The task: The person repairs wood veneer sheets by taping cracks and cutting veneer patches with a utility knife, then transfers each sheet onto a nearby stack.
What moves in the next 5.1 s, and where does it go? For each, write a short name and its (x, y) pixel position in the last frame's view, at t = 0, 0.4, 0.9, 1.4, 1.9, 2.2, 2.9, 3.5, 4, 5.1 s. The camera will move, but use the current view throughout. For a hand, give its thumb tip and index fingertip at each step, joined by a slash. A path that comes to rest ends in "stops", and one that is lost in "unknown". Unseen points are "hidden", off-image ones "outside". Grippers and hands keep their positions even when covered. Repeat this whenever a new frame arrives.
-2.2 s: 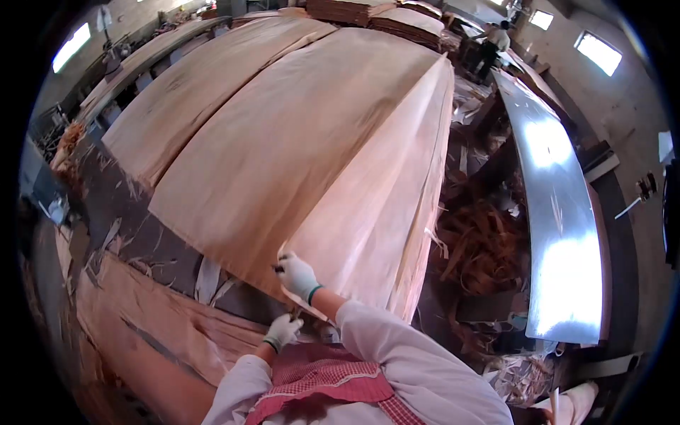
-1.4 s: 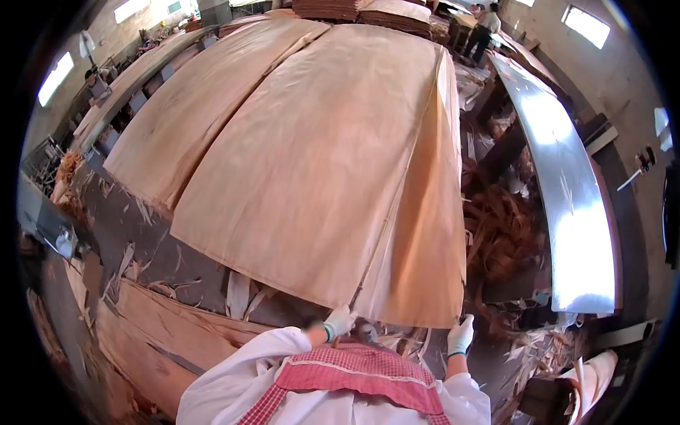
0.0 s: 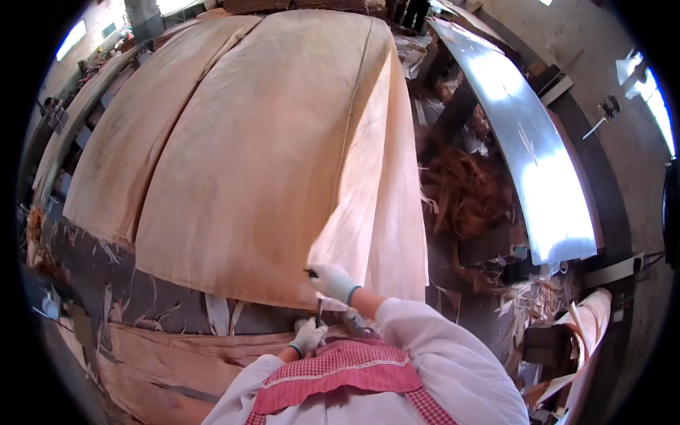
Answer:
large pale veneer sheet: (303, 170) (281, 157) (273, 161) (284, 173) (383, 199) (454, 180) (529, 169) (540, 182) (539, 180) (556, 185)
black utility knife: (311, 273) (273, 278) (323, 262) (422, 266) (530, 308) (575, 281) (602, 239) (599, 238) hidden (595, 259)
left hand: (326, 326)/(323, 327) (338, 321)/(331, 319) (325, 319)/(326, 325) (253, 343)/(257, 335) (259, 330)/(256, 321) (387, 300)/(386, 299) (524, 240)/(524, 239) (552, 260)/(549, 258) (550, 255)/(547, 254) (562, 253)/(559, 246)
right hand: (312, 277)/(311, 272) (275, 284)/(276, 279) (315, 265)/(325, 261) (408, 266)/(408, 270) (521, 308)/(519, 308) (568, 281)/(569, 284) (599, 239)/(600, 242) (598, 237)/(598, 240) (588, 238)/(589, 240) (595, 259)/(596, 260)

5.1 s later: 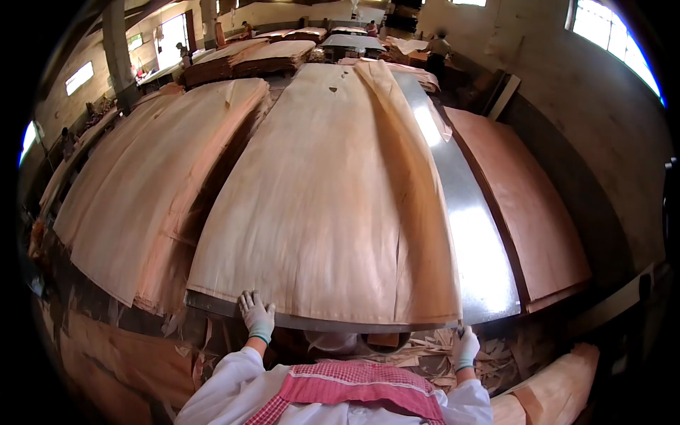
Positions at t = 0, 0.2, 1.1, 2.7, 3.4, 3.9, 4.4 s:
large pale veneer sheet: (329, 197) (333, 192) (485, 231) stops
black utility knife: (460, 330) (463, 321) (366, 313) outside outside (595, 310) (587, 221)
long orange veneer strip: (530, 404) (530, 404) (530, 404) (530, 404) (526, 339) (513, 251) (514, 242)
left hand: (272, 306)/(254, 291) (272, 306)/(254, 291) (341, 288)/(345, 291) outside/(532, 422) (601, 282)/(602, 280) (561, 232)/(559, 230) (527, 223)/(524, 221)
right hand: (456, 332)/(462, 334) (461, 320)/(466, 322) (363, 317)/(364, 307) outside outside (608, 324)/(609, 320) (586, 220)/(586, 219)

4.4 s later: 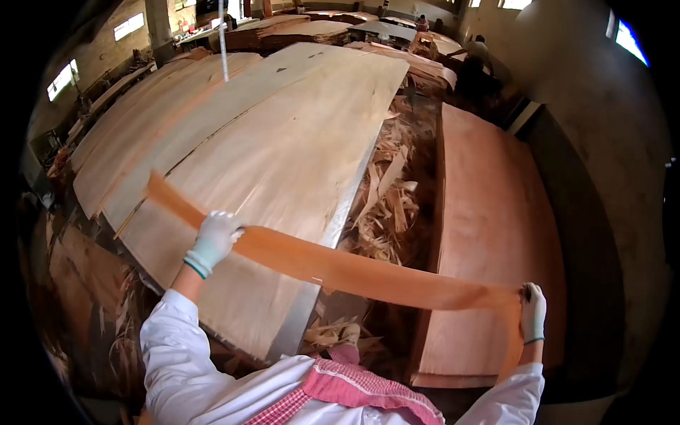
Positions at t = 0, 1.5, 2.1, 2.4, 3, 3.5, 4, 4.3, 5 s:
large pale veneer sheet: (260, 165) (260, 165) (260, 165) (334, 104) (341, 83) (350, 87) (364, 93) stops
black utility knife: (526, 293) (365, 44) (392, 104) (396, 99) (398, 103) (419, 132) (409, 145) (401, 163) (401, 167)
long orange veneer strip: (351, 271) (319, 94) (291, 100) stops
tapered veneer scrap: hidden hidden hidden (383, 108) (385, 104) (420, 125) (410, 144) (409, 160) (409, 160)
left hand: (243, 233)/(243, 227) (246, 124)/(241, 128) (368, 112)/(356, 109) (372, 119)/(366, 118) (360, 90)/(358, 91) (377, 92)/(370, 91) (373, 93)/(368, 89) (377, 95)/(368, 92) (381, 97)/(374, 92)
right hand: (525, 292)/(525, 290) (363, 43)/(363, 42) (387, 98)/(387, 102) (385, 90)/(385, 93) (389, 101)/(390, 102) (413, 128)/(414, 132) (406, 144)/(406, 148) (398, 161)/(398, 165) (398, 162)/(397, 164)

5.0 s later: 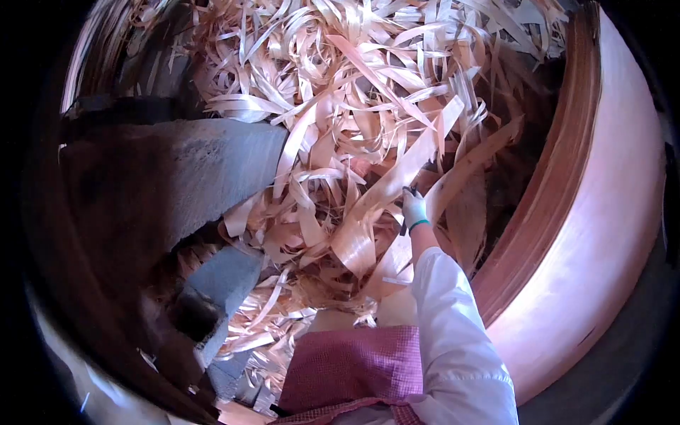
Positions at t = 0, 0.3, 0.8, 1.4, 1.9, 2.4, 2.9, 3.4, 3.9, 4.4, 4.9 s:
black utility knife: (406, 212) (405, 197) outside hidden hidden hidden hidden hidden hidden (95, 393) hidden
curled veneer patch strip: (388, 186) (391, 185) (522, 413) hidden hidden hidden hidden hidden (109, 404) outside outside
left hand: (130, 378)/(86, 337) (124, 355)/(90, 322) (129, 421)/(103, 403) outside unknown

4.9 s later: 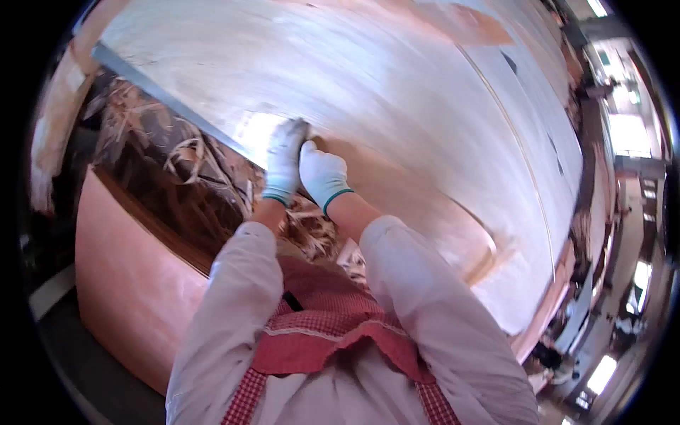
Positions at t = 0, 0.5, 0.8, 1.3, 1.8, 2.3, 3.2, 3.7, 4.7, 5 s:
black utility knife: (442, 220) (462, 227) (305, 146) (461, 258) (485, 293) (392, 209) (386, 194) (350, 6) hidden hidden
curled veneer patch strip: (382, 186) (375, 183) (373, 171) (395, 201) (395, 193) (351, 171) (394, 194) stops
left hand: (301, 141)/(304, 123) (319, 145)/(314, 124) (314, 151)/(298, 114) (326, 153)/(312, 121) (326, 154)/(341, 118) (322, 153)/(328, 133) outside unknown
right hand: (310, 159)/(313, 156) (462, 230)/(466, 225) (310, 141)/(313, 139) (459, 263)/(464, 261) (483, 289)/(488, 282) (393, 215)/(395, 210) (378, 197)/(383, 197) outside/(346, 1) unknown

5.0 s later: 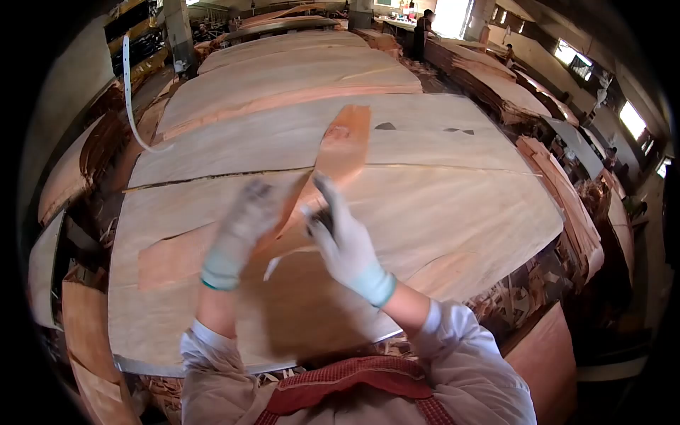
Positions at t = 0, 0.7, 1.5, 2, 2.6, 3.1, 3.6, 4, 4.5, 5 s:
black utility knife: (322, 218) (440, 350) (422, 310) (413, 322) (464, 284) (451, 252) (466, 270) (497, 258) (485, 255) (535, 297)
white tape strip: (285, 255) (421, 345) (410, 313) (400, 313) (432, 306) (455, 299) (463, 283) (486, 268) (480, 262) (483, 250)
left hand: (263, 212)/(267, 189) (399, 341)/(398, 340) (392, 308)/(387, 298) (389, 312)/(383, 301) (429, 308)/(427, 299) (436, 266)/(439, 251) (443, 269)/(444, 259) (471, 264)/(475, 246) (473, 261)/(476, 253) (441, 303)/(444, 287)
right hand: (315, 225)/(324, 178) (438, 352)/(438, 347) (419, 313)/(421, 312) (410, 325)/(412, 323) (459, 289)/(460, 290) (443, 254)/(445, 257) (459, 267)/(458, 270) (490, 255)/(490, 258) (482, 255)/(484, 254) (531, 298)/(532, 295)

